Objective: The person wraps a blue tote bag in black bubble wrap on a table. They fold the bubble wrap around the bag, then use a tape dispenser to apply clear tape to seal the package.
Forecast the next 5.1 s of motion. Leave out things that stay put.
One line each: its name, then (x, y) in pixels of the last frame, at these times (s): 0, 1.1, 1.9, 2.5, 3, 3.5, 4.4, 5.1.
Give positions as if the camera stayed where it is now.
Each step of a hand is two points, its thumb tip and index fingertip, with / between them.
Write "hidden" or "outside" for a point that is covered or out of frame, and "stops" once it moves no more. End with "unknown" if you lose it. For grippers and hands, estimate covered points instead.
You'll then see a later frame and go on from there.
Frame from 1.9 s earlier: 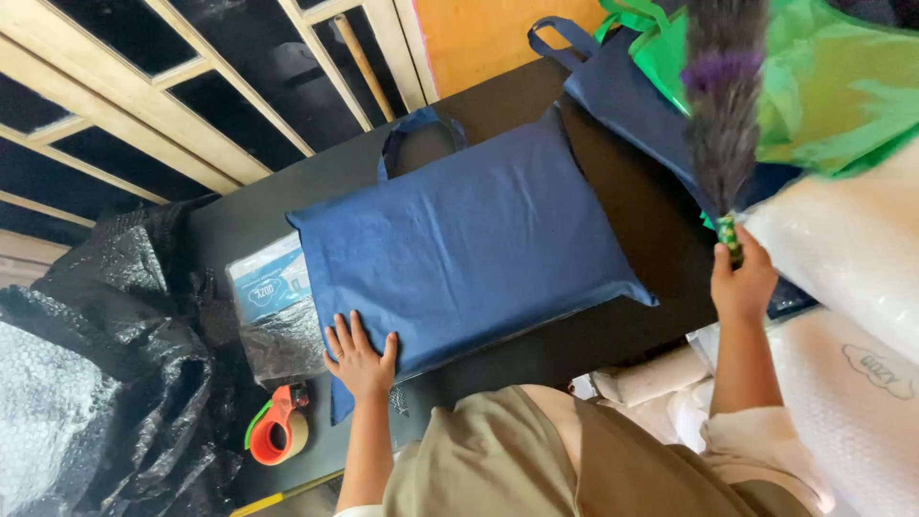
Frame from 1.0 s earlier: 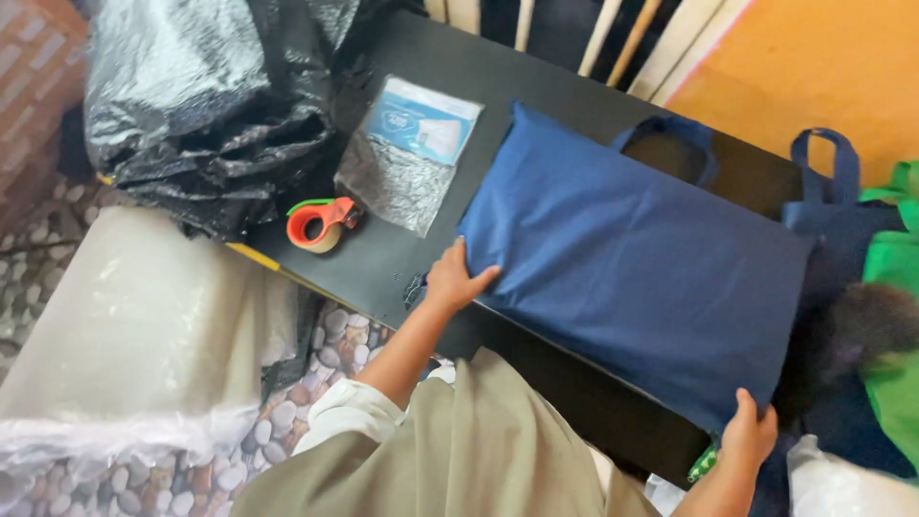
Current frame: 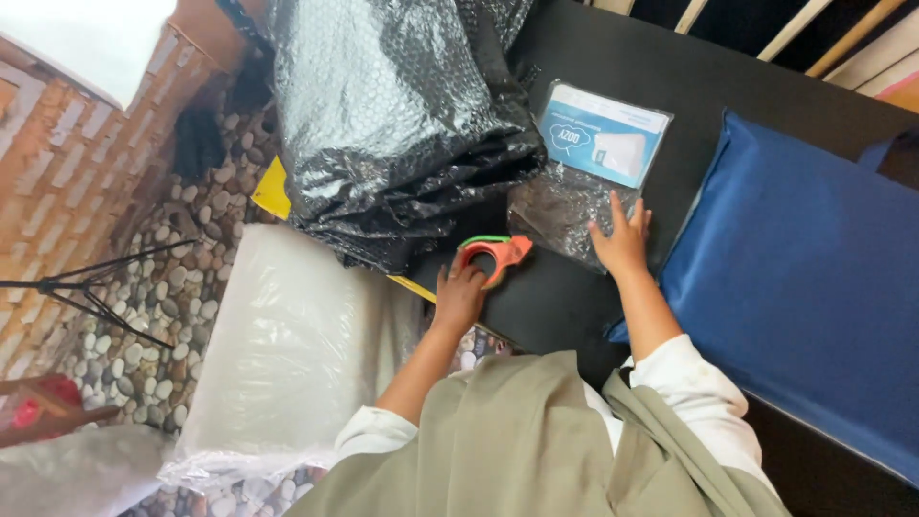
black bubble wrap sheet: (381, 79) (384, 54) (705, 179) (781, 250) (753, 251) (743, 267) (764, 249) (716, 211)
orange tape dispenser: (490, 258) (472, 270) stops
clear packet with blue label: (589, 175) (581, 158) (569, 155) (561, 153) stops
left hand: (486, 291)/(483, 280) (312, 172)/(294, 131) (597, 230)/(621, 233) (705, 297)/(701, 257) (582, 211)/(582, 210) (614, 286)/(568, 253) (719, 358)/(738, 265) (591, 290)/(596, 270)
right hand: (590, 226)/(612, 193) (591, 232)/(601, 212) (626, 314)/(709, 246) (669, 334)/(688, 291) (658, 342)/(688, 293) (840, 361)/(870, 351) (693, 322)/(729, 322) (666, 311)/(714, 272)

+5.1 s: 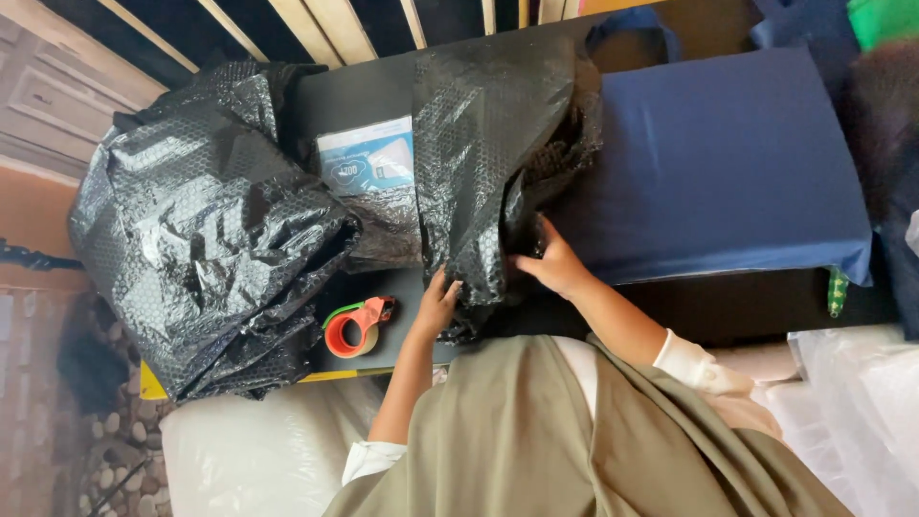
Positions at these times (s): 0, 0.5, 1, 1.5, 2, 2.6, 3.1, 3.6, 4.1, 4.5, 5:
filled blue tote bag: (696, 169) (696, 169) (696, 169) (696, 169) (696, 169) (696, 169) (686, 142) (759, 151) (806, 157) stops
black bubble wrap sheet: (495, 165) (504, 168) (507, 171) (463, 173) (396, 221) (370, 228) (362, 231) (544, 195) (522, 203) (505, 202) (472, 227)
crumpled black bubble wrap: (215, 237) (201, 227) (145, 241) (163, 238) stops
left hand: (457, 280)/(453, 262) (284, 263)/(287, 282) (180, 320)/(162, 365) (394, 266)/(356, 251) (307, 308)/(244, 319) (498, 267)/(461, 245) (531, 251)/(497, 250) (736, 226)/(714, 200) (671, 231)/(653, 221) (598, 234)/(592, 232) (401, 249)/(387, 236)
right hand: (509, 261)/(522, 210) (514, 262)/(518, 231) (505, 253)/(514, 226) (422, 278)/(425, 271) (487, 276)/(507, 251) (787, 226)/(836, 213) (887, 197)/(898, 207) unknown

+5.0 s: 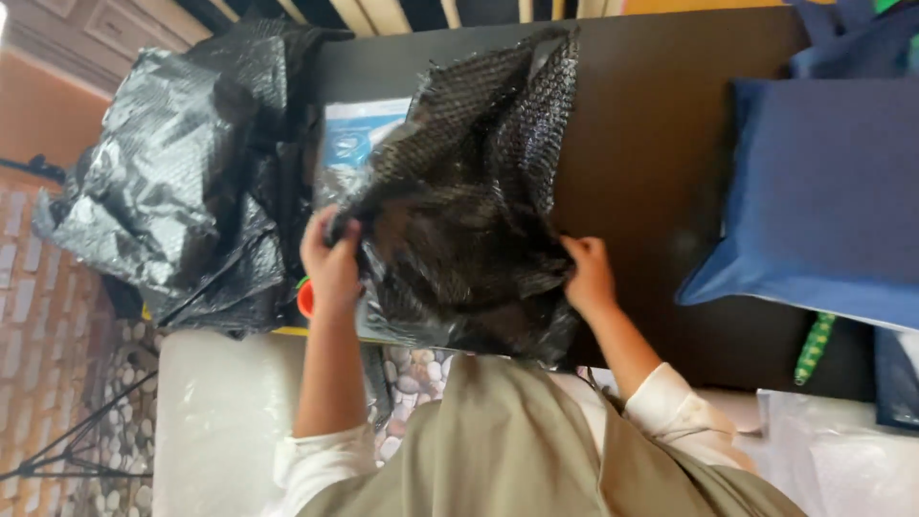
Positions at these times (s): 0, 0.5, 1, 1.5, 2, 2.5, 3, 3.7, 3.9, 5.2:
filled blue tote bag: (833, 194) (833, 194) (833, 194) (833, 194) (833, 194) (833, 194) (833, 194) outside outside (868, 250)
black bubble wrap sheet: (467, 215) (406, 210) (418, 223) (412, 231) (391, 184) (410, 178) stops
left hand: (354, 228)/(340, 214) (110, 192)/(17, 188) (151, 214)/(16, 202) (242, 139)/(215, 109) (49, 48)/(0, 44) (333, 186)/(300, 130) (415, 279)/(413, 220) (591, 264)/(593, 210) (655, 287)/(665, 232) (721, 269)/(695, 240)
right hand: (581, 265)/(571, 239) (656, 300)/(667, 291) (685, 314)/(691, 308) (548, 223)/(567, 199) (617, 165)/(629, 154) (571, 150)/(613, 132) (557, 277)/(604, 242) (768, 239)/(782, 230) (820, 231)/(834, 224) unknown

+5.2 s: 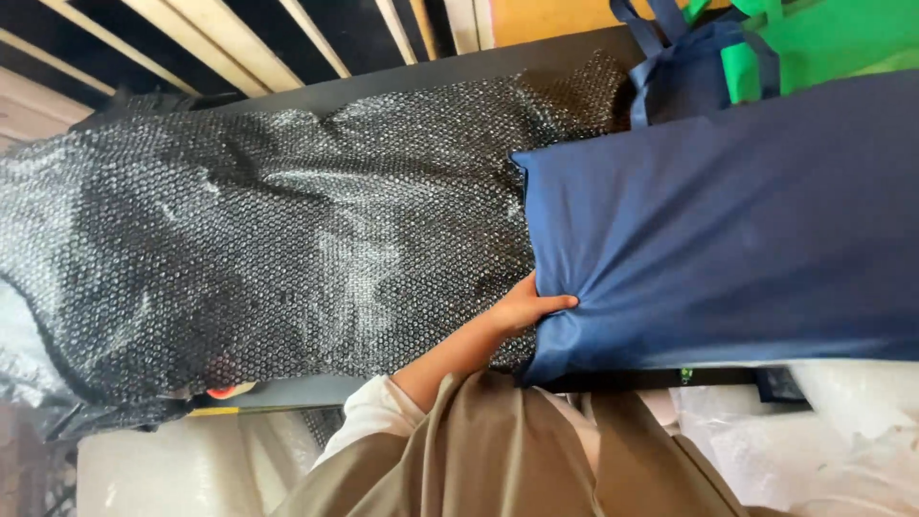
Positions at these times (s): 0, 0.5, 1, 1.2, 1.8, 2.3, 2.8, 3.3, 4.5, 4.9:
filled blue tote bag: (747, 237) (503, 186) (373, 242) (368, 236) (381, 240) (479, 232) (487, 233) (459, 243) (495, 232) (495, 232)
black bubble wrap sheet: (309, 244) (309, 244) (309, 244) (309, 244) (398, 358) (504, 350) (502, 355) (502, 355) (275, 279) (292, 279)
left hand: (579, 301)/(563, 271) (285, 322)/(272, 283) (246, 303)/(196, 278) (242, 301)/(193, 280) (278, 308)/(233, 289) (367, 319)/(333, 285) (356, 299)/(332, 286) (320, 301)/(295, 289) (229, 413)/(220, 402) (238, 417)/(227, 399)

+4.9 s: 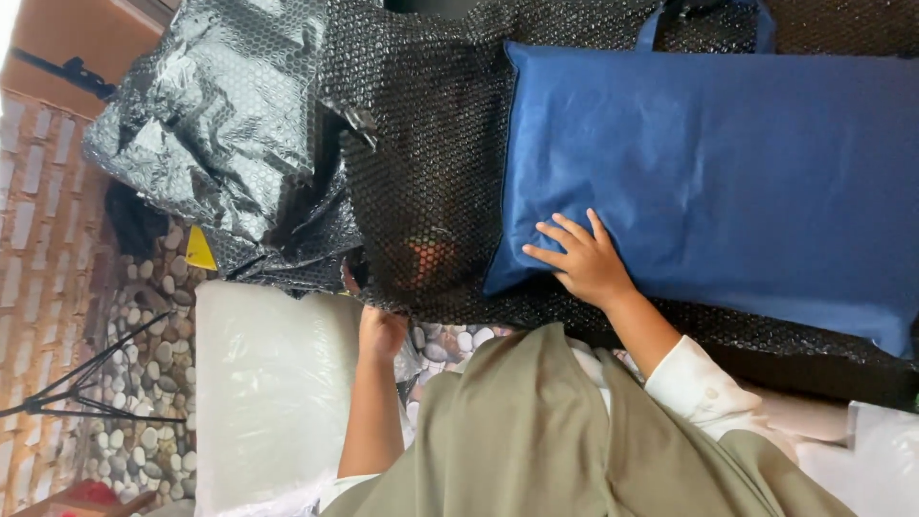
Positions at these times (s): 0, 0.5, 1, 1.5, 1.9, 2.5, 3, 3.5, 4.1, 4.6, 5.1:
black bubble wrap sheet: (428, 180) (423, 177) (417, 182) (558, 161) (577, 163) (577, 164) (580, 165) (571, 159) (543, 165) (536, 171) (584, 169)
left hand: (386, 305)/(376, 285) (382, 311)/(373, 305) (417, 295)/(400, 273) (589, 312)/(602, 292) (602, 318)/(599, 310) (578, 262)/(591, 215) (578, 236)/(580, 192) (531, 62)/(531, 51) (529, 44)/(521, 34) (506, 23)/(502, 4) (619, 177)/(625, 113)
right hand: (555, 269)/(527, 248) (570, 254)/(543, 239) (557, 263)/(544, 232) (615, 245)/(633, 206) (656, 264)/(678, 237) (593, 262)/(609, 222) (589, 291)/(589, 269) (609, 291)/(597, 273) (620, 290)/(603, 274) (615, 297)/(603, 273) (623, 294)/(605, 271)

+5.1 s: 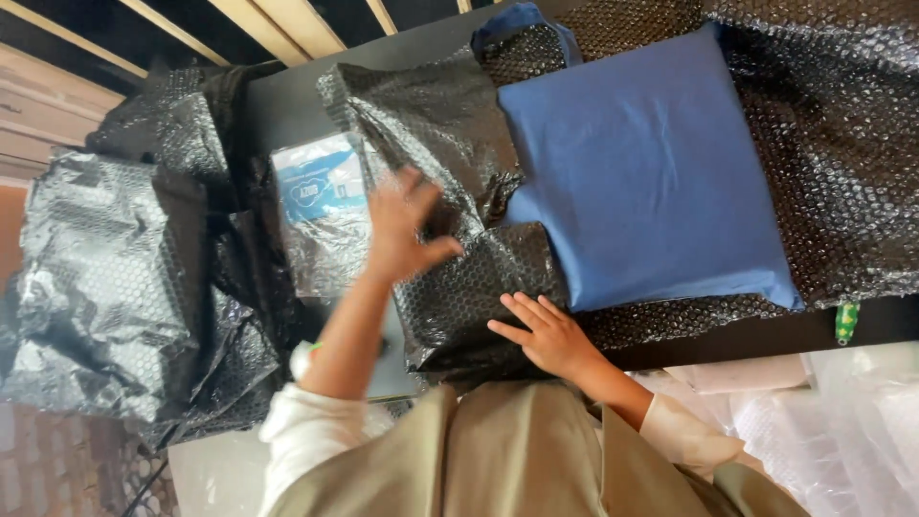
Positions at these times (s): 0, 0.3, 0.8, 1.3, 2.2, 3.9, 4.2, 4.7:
filled blue tote bag: (610, 187) (610, 187) (610, 187) (610, 187) (585, 160) (574, 170) stops
black bubble wrap sheet: (445, 215) (445, 215) (445, 215) (461, 225) (424, 213) (788, 154) (819, 135) (881, 126)
left hand: (459, 238)/(435, 183) (488, 270)/(461, 202) (498, 345)/(493, 278) (508, 340)/(494, 278) (518, 322)/(493, 271) (551, 253)/(522, 219) (548, 257)/(513, 224) (546, 260)/(518, 225)
right hand: (523, 331)/(489, 322) (511, 332)/(493, 307) (563, 330)/(563, 321) (569, 342)/(579, 340) (740, 199)/(738, 177) outside outside outside

